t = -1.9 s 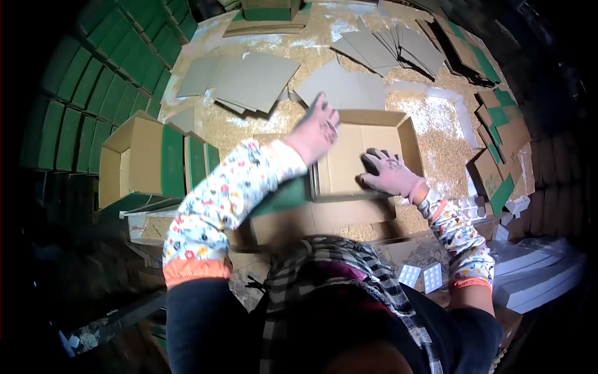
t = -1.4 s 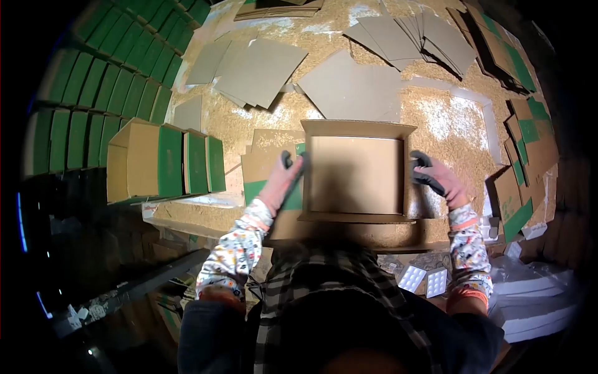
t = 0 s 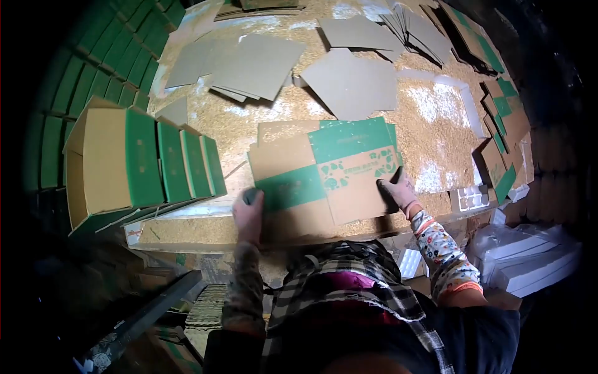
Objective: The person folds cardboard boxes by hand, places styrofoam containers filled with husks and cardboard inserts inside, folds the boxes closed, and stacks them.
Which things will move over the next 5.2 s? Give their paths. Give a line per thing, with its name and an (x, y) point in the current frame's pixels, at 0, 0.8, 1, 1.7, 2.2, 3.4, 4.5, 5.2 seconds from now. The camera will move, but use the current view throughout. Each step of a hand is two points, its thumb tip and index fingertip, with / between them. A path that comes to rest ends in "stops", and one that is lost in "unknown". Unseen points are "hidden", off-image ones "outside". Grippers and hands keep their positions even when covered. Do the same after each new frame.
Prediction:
green and brown cardboard box: (324, 180) (478, 179) (464, 165) (457, 174) (467, 168) (406, 163) (436, 152) (443, 161)
foam tray of husks: hidden hidden hidden hidden hidden (501, 172) (433, 155) hidden
cardboard insert sheet: (344, 84) (344, 84) (344, 84) (344, 84) (344, 84) (344, 84) (341, 86) (417, 151)
left hand: (263, 191)/(255, 189) (436, 191)/(410, 163) (410, 114)/(397, 128) (438, 171)/(407, 138) (402, 193)/(410, 173) (389, 137)/(373, 118) (340, 93)/(315, 96) (447, 184)/(445, 164)
right hand: (380, 183)/(401, 167) (521, 182)/(512, 172) (507, 171)/(503, 158) (491, 155)/(486, 134) (506, 170)/(493, 151) (500, 188)/(501, 188) (467, 159)/(473, 146) (457, 159)/(448, 143)

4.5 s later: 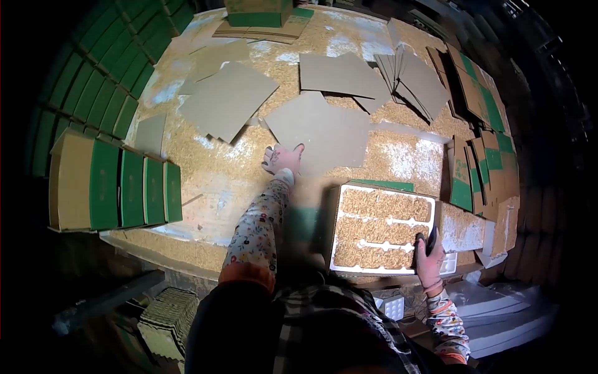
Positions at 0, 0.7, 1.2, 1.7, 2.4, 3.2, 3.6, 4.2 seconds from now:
green and brown cardboard box: (383, 230) (388, 242) (379, 235) (374, 230) (46, 170) (63, 178) stops
cardboard insert sheet: (310, 133) (370, 217) (366, 222) (358, 222) (78, 113) hidden hidden hidden
green and brown cardboard box: (313, 215) (313, 215) (313, 215) (313, 215) (318, 212) (324, 208) (351, 193) (359, 194)
left hand: (299, 145)/(274, 144) (385, 267)/(389, 246) (372, 247)/(373, 210) (350, 223)/(323, 215) (59, 223)/(62, 209) (291, 256)/(262, 246) (345, 263)/(330, 245) (381, 309)/(386, 264)
right hand: (422, 240)/(434, 226) (408, 240)/(403, 220) (461, 215)/(460, 198) (412, 232)/(414, 211) (63, 192)/(70, 150) (405, 253)/(422, 242) (478, 258)/(479, 239) (416, 220)/(441, 200)

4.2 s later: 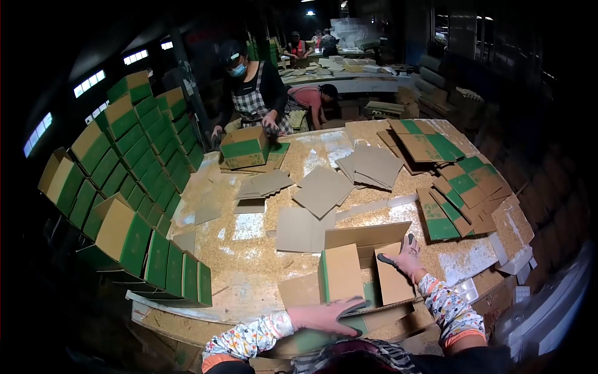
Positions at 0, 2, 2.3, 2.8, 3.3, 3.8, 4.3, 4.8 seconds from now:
green and brown cardboard box: (366, 276) (371, 284) (366, 284) (343, 271) (340, 272) (347, 278) stops
foam tray of husks: hidden (267, 229) (266, 222) (319, 257) (341, 274) (341, 274) hidden hidden
cardboard insert sheet: (304, 230) (304, 230) (304, 230) (304, 230) (341, 226) (343, 249) (345, 277) (344, 282)
left hand: (357, 317)/(353, 285) (247, 238)/(251, 238) (252, 228)/(256, 230) (282, 272)/(286, 257) (314, 279)/(294, 260) (306, 274)/(309, 275) (333, 295)/(332, 281) (327, 280)/(313, 282)
right hand: (383, 256)/(402, 236) (397, 263)/(396, 262) (394, 260)/(392, 258) (367, 245)/(361, 249) (369, 225)/(379, 222) (368, 225)/(369, 213) (351, 291)/(354, 269) (366, 266)/(367, 252)

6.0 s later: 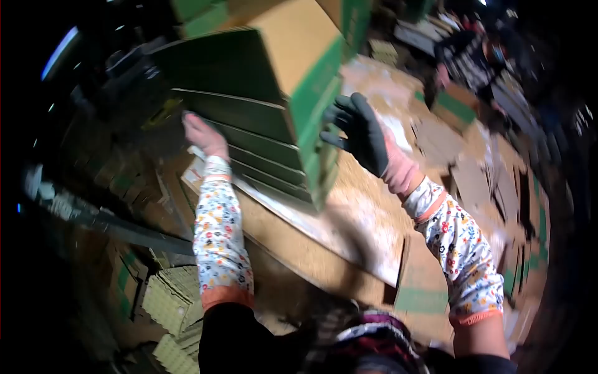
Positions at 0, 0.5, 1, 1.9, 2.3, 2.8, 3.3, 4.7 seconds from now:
small bundle of flattened cartons: (430, 290) (441, 278) (454, 214) (410, 161) (427, 192) (457, 258) (428, 290) (394, 302)
green and brown cardboard box: hidden hidden hidden hidden hidden hidden (475, 299) (512, 297)
left hand: (187, 116)/(196, 118) (409, 291)/(406, 297) (378, 229)/(356, 222) (304, 239)/(299, 229) (322, 208)/(306, 199) (384, 277)/(368, 267) (454, 292)/(448, 280) (511, 293)/(510, 283)
right hand: (356, 107)/(336, 106) (450, 318)/(465, 296) (506, 254)/(512, 239) (432, 167)/(433, 169) (460, 212)/(472, 203) (496, 283)/(502, 272) (478, 330)/(490, 316) (532, 304)/(531, 298)

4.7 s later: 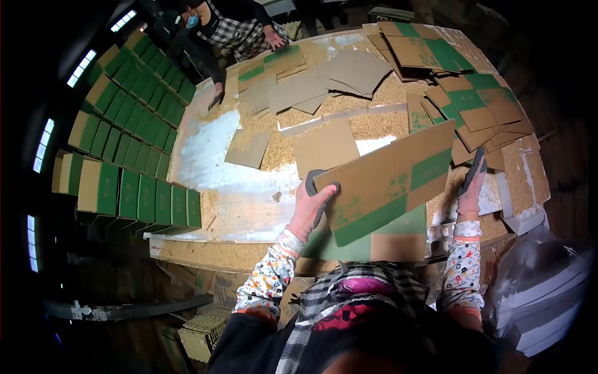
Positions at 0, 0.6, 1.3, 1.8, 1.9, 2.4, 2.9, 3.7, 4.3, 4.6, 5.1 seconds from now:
green and brown cardboard box: (388, 182) (396, 176) (378, 206) (395, 196) (386, 193) (354, 193) (347, 196) (361, 185) stops
foam tray of husks: (519, 180) (519, 180) (519, 180) (519, 180) (519, 180) (514, 181) (471, 214) (374, 190) hidden hidden hidden
cardboard insert sheet: (325, 148) (325, 148) (325, 148) (325, 148) (325, 148) (325, 148) (325, 148) (315, 149) (355, 164) (366, 187) (354, 188)
left hand: (336, 189)/(331, 176) (349, 182)/(337, 174) (350, 198)/(318, 183) (324, 229)/(326, 210) (319, 198)/(317, 185) (335, 178)/(332, 158) (303, 173)/(313, 155) (314, 142)/(316, 142) (359, 186)/(356, 184) (339, 185)/(344, 172) (314, 190)/(316, 191)
right hand: (475, 159)/(471, 151) (448, 163)/(443, 155) (412, 211)/(410, 176) (422, 184)/(428, 170) (401, 183)/(417, 169) (522, 205)/(519, 208) (468, 253)/(482, 241) (408, 191)/(409, 181) (385, 162)/(395, 135) (405, 164)/(402, 149) (389, 178)/(386, 170)

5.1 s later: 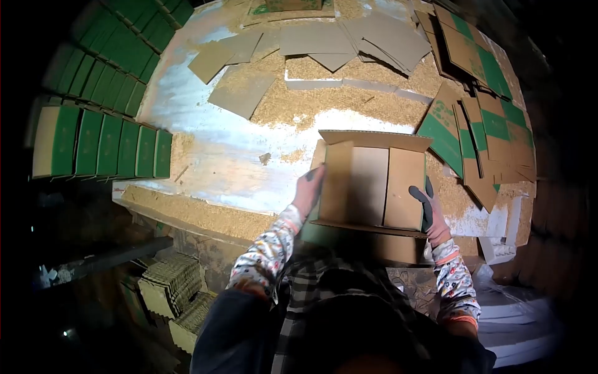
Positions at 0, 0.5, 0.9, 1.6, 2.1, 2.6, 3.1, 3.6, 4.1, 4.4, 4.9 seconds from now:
small bundle of flattened cartons: (355, 238) (372, 199) (377, 202) (377, 202) (377, 202) hidden hidden hidden hidden hidden hidden
green and brown cardboard box: (372, 187) (214, 161) stops
cardboard insert sheet: (368, 185) (206, 166) stops
pile of flattened cartons: (477, 138) (477, 138) (485, 142) (496, 148) (485, 155) (362, 216) (359, 217) (404, 309) stops
green and brown cardboard box: hidden hidden hidden hidden (500, 156) (353, 214) (360, 209) (395, 258) (454, 224) (442, 205) (406, 207)
left hand: (318, 172)/(317, 169) (319, 232)/(318, 223) (458, 162)/(452, 149) (467, 108)/(464, 103) (443, 116)/(428, 120) (272, 168)/(278, 169) (303, 187)/(310, 179) (321, 278)/(306, 219) (355, 171)/(369, 150) (378, 170)/(354, 168) (387, 219)/(358, 160)
right hand: (412, 189)/(408, 176) (326, 178)/(336, 161) (512, 200)/(511, 199) (523, 189)/(525, 184) (498, 213)/(490, 207) (434, 295)/(432, 294) (431, 231)/(431, 223) (490, 267)/(484, 247) (521, 233)/(520, 226) (508, 206)/(507, 192) (456, 192)/(455, 168)

